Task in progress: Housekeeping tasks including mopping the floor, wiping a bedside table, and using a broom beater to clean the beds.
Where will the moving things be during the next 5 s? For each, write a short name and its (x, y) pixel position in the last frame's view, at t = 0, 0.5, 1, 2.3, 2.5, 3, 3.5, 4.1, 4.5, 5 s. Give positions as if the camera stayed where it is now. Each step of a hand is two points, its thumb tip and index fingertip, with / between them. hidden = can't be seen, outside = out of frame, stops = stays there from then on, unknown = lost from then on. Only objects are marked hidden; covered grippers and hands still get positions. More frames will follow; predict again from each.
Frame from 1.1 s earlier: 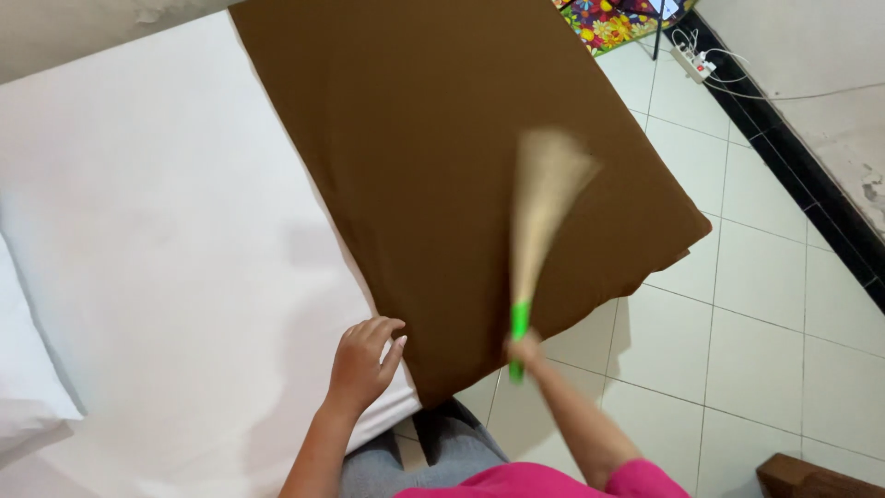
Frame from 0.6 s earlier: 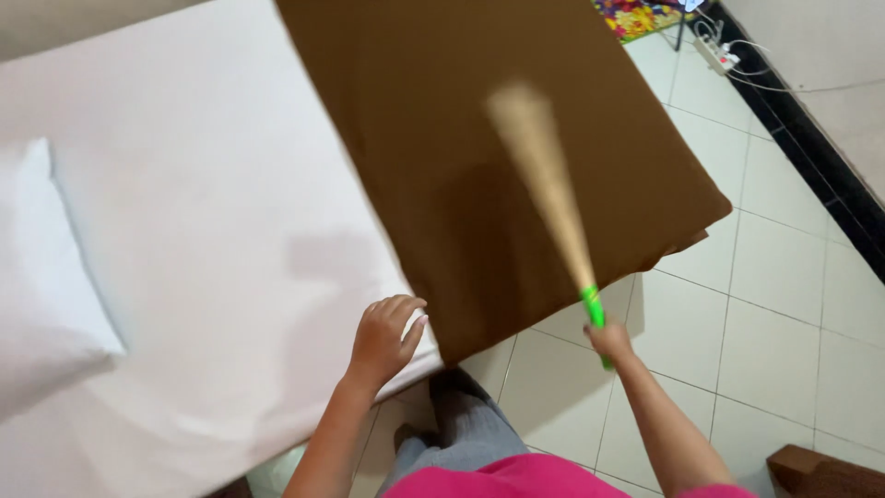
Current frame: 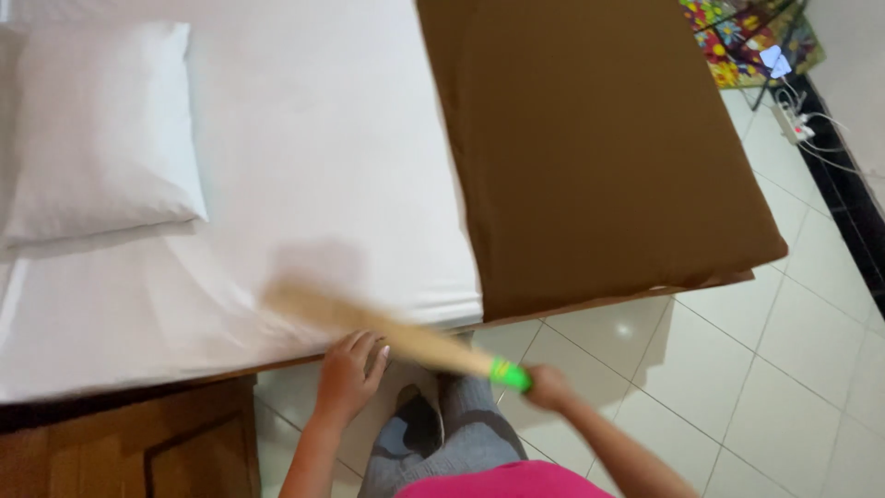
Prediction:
straw broom beater with green handle: (408, 340) (436, 266) (516, 130) (414, 328) (420, 167) (681, 320) (646, 375) (613, 315) (654, 304) (622, 287)
left hand: (385, 350)/(382, 336) (357, 364)/(351, 349) (345, 327)/(338, 316) (433, 223)/(426, 213) (468, 198)/(465, 189) (523, 202)/(524, 194) (471, 237)/(477, 228) (478, 258)/(486, 249) stops
right hand: (527, 388)/(519, 378) (463, 342)/(473, 340) (509, 217)/(515, 217) (489, 301)/(485, 295) (515, 241)/(526, 235) (641, 316)/(620, 325) (600, 387)/(577, 400) (574, 331)/(550, 337) (606, 318)/(581, 327) (550, 328)/(532, 348)

